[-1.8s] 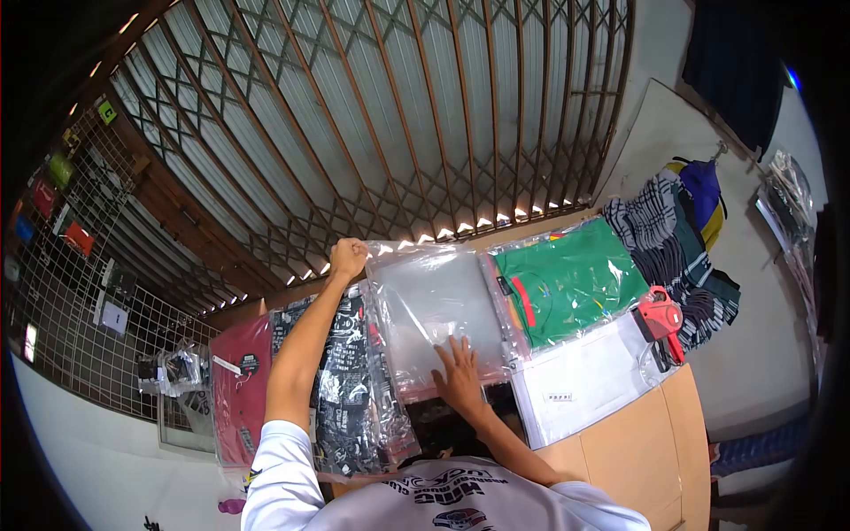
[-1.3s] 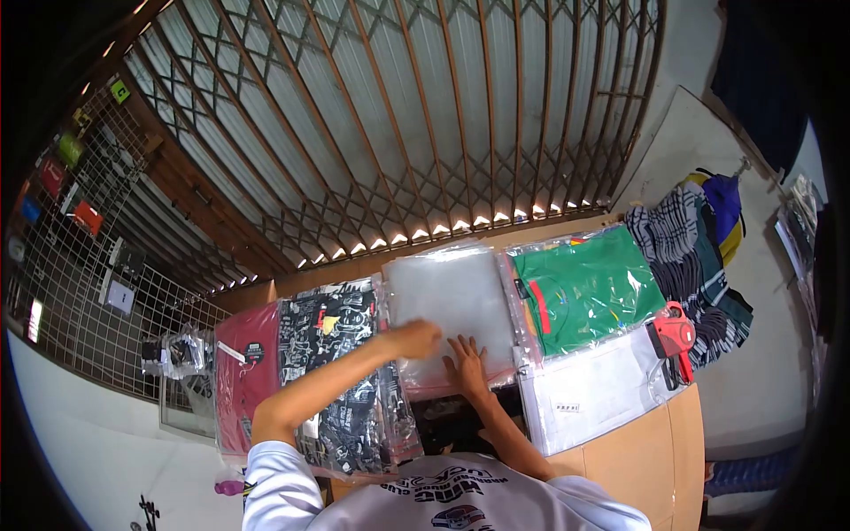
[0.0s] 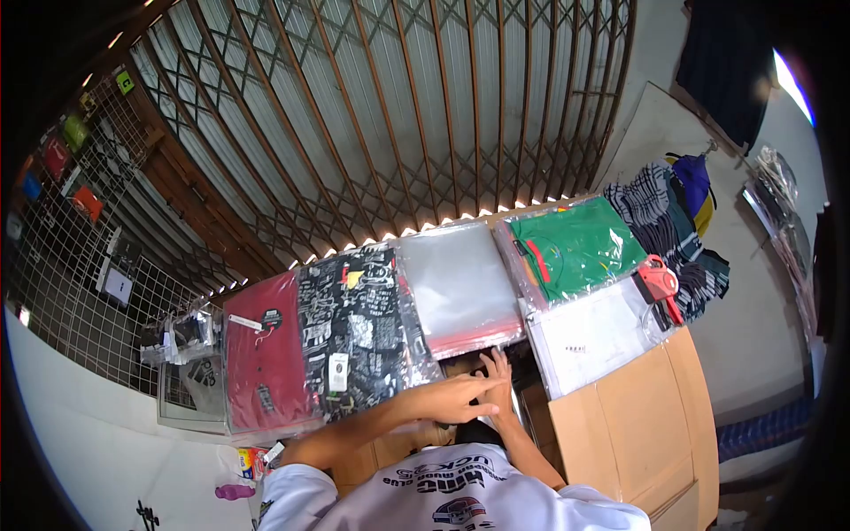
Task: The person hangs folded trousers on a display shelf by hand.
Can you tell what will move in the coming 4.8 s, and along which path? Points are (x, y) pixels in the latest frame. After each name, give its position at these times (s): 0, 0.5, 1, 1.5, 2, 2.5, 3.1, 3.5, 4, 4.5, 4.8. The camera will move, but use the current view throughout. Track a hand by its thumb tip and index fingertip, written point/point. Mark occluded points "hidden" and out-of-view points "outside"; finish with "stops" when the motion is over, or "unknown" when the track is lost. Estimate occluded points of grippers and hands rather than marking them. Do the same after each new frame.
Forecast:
khaki short trousers with tags: hidden outside outside outside outside outside outside outside outside (657, 529) (661, 519)
left hand: (494, 412)/(500, 382) (393, 499)/(389, 482) (424, 522)/(424, 499) outside outside outside outside outside outside outside (652, 521)/(638, 509)
right hand: (477, 376)/(483, 357) (492, 488)/(488, 488) outside outside outside outside outside outside/(708, 528) (686, 524)/(689, 514) outside/(689, 519) outside/(679, 529)

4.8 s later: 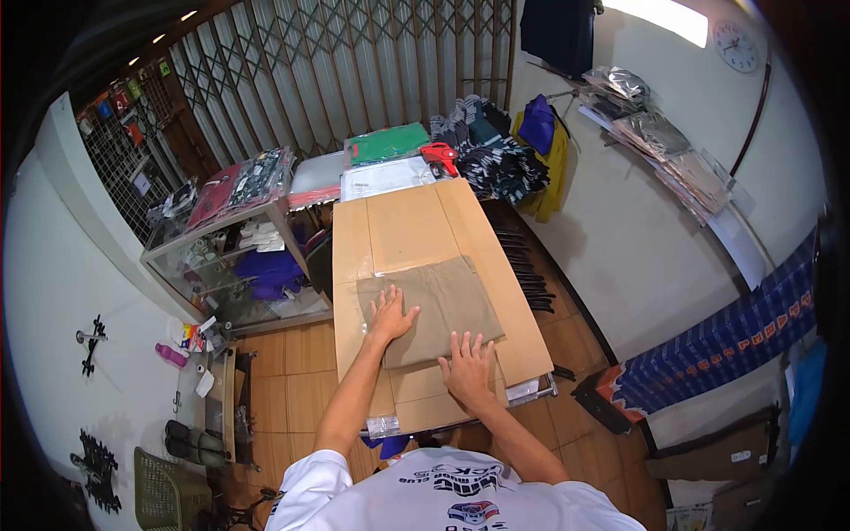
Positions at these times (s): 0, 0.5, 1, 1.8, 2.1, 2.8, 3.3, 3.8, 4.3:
khaki short trousers with tags: (429, 312) (427, 304) (427, 299) (438, 345) (437, 338) stops
left hand: (417, 310)/(397, 290) (400, 291)/(381, 274) (397, 291)/(393, 287) (440, 391)/(433, 370) (448, 392)/(427, 364) (436, 415)/(430, 396) (326, 517)/(325, 510) outside (222, 526)/(222, 523)
right hand: (442, 360)/(456, 333) (442, 351)/(453, 326) (454, 354)/(467, 325) (495, 371)/(502, 355) (457, 385)/(466, 356) (462, 384)/(465, 357) (326, 473)/(316, 461) (333, 473)/(337, 473) (293, 459)/(298, 463)

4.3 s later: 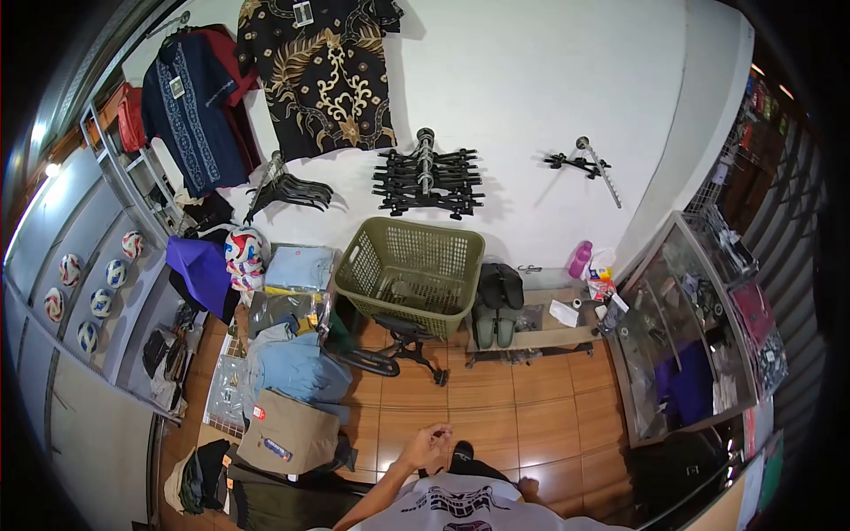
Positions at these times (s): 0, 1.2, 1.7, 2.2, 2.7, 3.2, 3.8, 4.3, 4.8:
black clip hanger: hidden (433, 210) (431, 209) (432, 212) (512, 333) outside outside outside outside
left hand: (447, 435)/(449, 428) (378, 215)/(374, 213) (378, 206)/(381, 209) (372, 203)/(374, 204) (452, 285)/(454, 286) (600, 510)/(600, 509) outside outside outside
right hand: (520, 472)/(515, 476) (479, 206)/(489, 207) (482, 209)/(486, 211) (483, 236)/(493, 239) (541, 476)/(540, 472) outside unknown

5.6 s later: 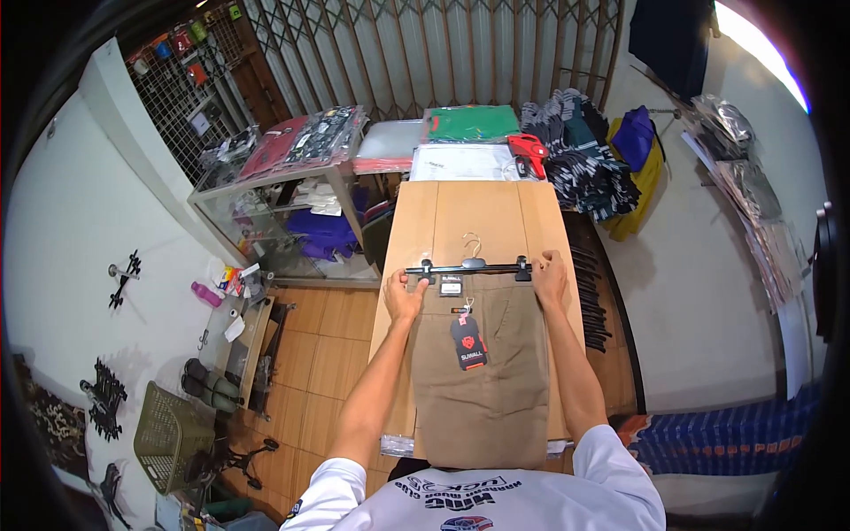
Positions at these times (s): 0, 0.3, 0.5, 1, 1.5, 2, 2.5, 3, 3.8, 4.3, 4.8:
khaki short trousers with tags: (481, 365) (480, 366) (477, 369) (476, 366) (477, 363) (478, 365) (479, 365) (490, 368) (495, 369) stops
left hand: (426, 283)/(404, 271) (426, 284)/(404, 271) (426, 284)/(403, 272) (416, 275)/(411, 276) (410, 271)/(409, 275) (408, 274)/(408, 276) (413, 279)/(402, 273) (460, 264)/(454, 251) (527, 219)/(508, 240) (526, 223)/(511, 240) (525, 239)/(515, 247)
right hand: (535, 259)/(542, 256) (447, 263)/(452, 248) (425, 272)/(429, 255) (423, 254)/(427, 250) (428, 238)/(430, 240) (427, 257)/(425, 254) (531, 284)/(547, 270) (526, 284)/(538, 278) stops

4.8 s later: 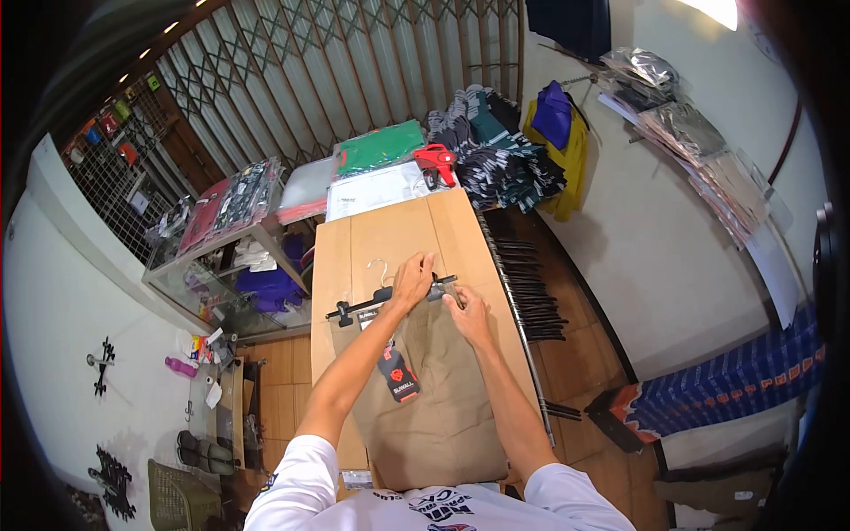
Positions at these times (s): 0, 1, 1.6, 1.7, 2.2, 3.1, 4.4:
khaki short trousers with tags: (430, 394) (418, 431) outside outside outside hidden hidden
black clip hanger: (388, 295) (411, 346) (492, 515) (518, 530) outside hidden hidden
left hand: (431, 256)/(426, 266) (336, 365)/(344, 364) (405, 500)/(412, 492) (436, 515)/(443, 507) outside unknown
right hand: (446, 296)/(454, 291) (491, 361)/(489, 354) outside outside unknown

